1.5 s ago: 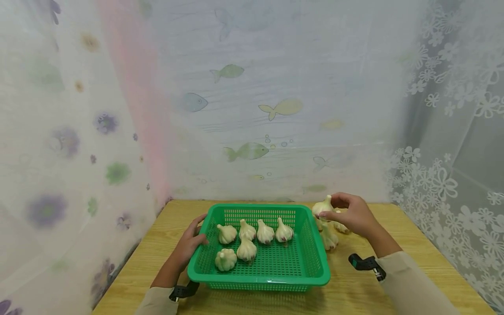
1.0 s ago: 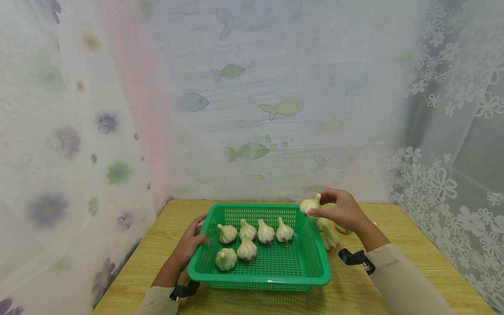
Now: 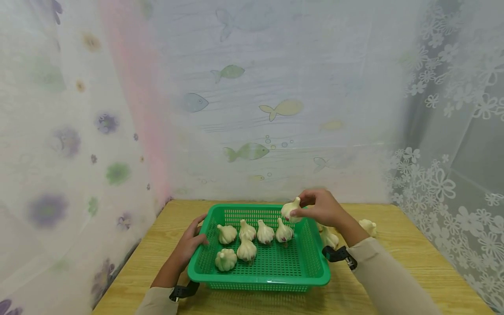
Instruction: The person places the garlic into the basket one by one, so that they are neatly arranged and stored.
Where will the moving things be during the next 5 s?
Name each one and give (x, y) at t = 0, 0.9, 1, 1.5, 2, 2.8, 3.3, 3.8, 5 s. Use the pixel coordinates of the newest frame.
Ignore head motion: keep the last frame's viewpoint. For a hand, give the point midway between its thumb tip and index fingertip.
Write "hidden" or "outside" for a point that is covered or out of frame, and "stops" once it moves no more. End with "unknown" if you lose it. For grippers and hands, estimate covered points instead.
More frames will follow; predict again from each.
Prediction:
white garlic bulb: (292, 211) (278, 224) (276, 224) (273, 236) (269, 245) (268, 250) (266, 252) (264, 249) (265, 247)
right hand: (290, 210) (277, 219) (276, 219) (270, 231) (265, 239) (263, 243) (262, 246) (261, 243) (273, 216)

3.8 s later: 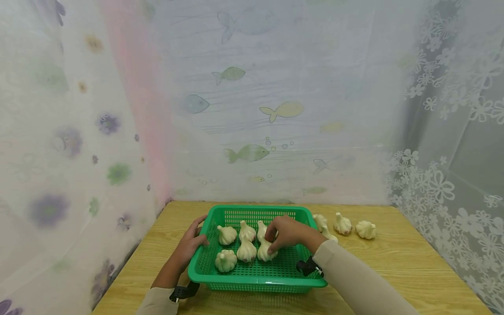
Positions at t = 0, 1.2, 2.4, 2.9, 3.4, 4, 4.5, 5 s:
right hand: (264, 247) (276, 219) (355, 205) (370, 216) (371, 223) (368, 226) stops

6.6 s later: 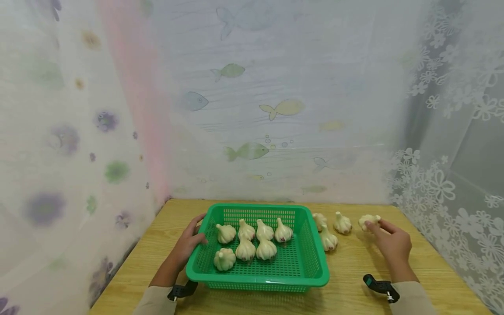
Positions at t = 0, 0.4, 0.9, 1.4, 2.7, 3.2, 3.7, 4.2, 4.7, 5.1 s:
white garlic bulb: (368, 222) (365, 217) (360, 213) (348, 210) (309, 210) (295, 218) (287, 225) (287, 239) (288, 249) (290, 254)
right hand: (371, 220) (368, 215) (362, 208) (351, 204) (308, 204) (293, 211) (283, 219) (283, 235) (282, 242) (281, 246)

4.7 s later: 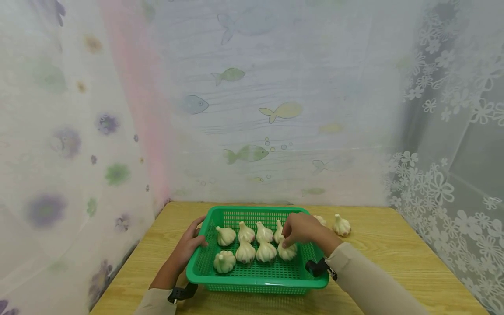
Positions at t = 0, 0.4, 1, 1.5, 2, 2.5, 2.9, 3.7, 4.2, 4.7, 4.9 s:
right hand: (280, 243) (280, 247) (291, 256) (288, 251) (283, 251) (284, 237) (292, 223) (325, 214) (334, 221) (331, 230) (329, 233)

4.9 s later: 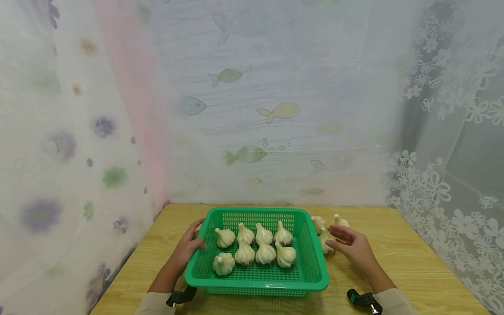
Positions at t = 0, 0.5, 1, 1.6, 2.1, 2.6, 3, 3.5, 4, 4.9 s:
white garlic bulb: (326, 243) (327, 242) (327, 242) (327, 242) (328, 237) (330, 227) (328, 220) (325, 220) (311, 221) (282, 242)
right hand: (327, 233) (326, 238) (326, 240) (326, 240) (326, 236) (328, 226) (325, 219) (319, 220) (306, 220) (278, 240)

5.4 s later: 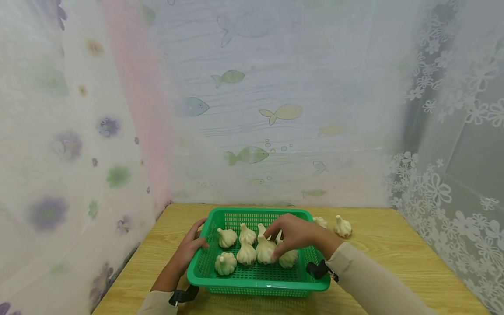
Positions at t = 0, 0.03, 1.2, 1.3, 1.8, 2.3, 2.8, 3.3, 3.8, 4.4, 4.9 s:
white garlic bulb: (267, 251) (265, 251) (239, 265) (235, 265) (226, 262) (222, 263) stops
right hand: (264, 248) (264, 249) (238, 265) (237, 267) (230, 263) (221, 261) (220, 263) (220, 262) (224, 252) (245, 234) (263, 218)

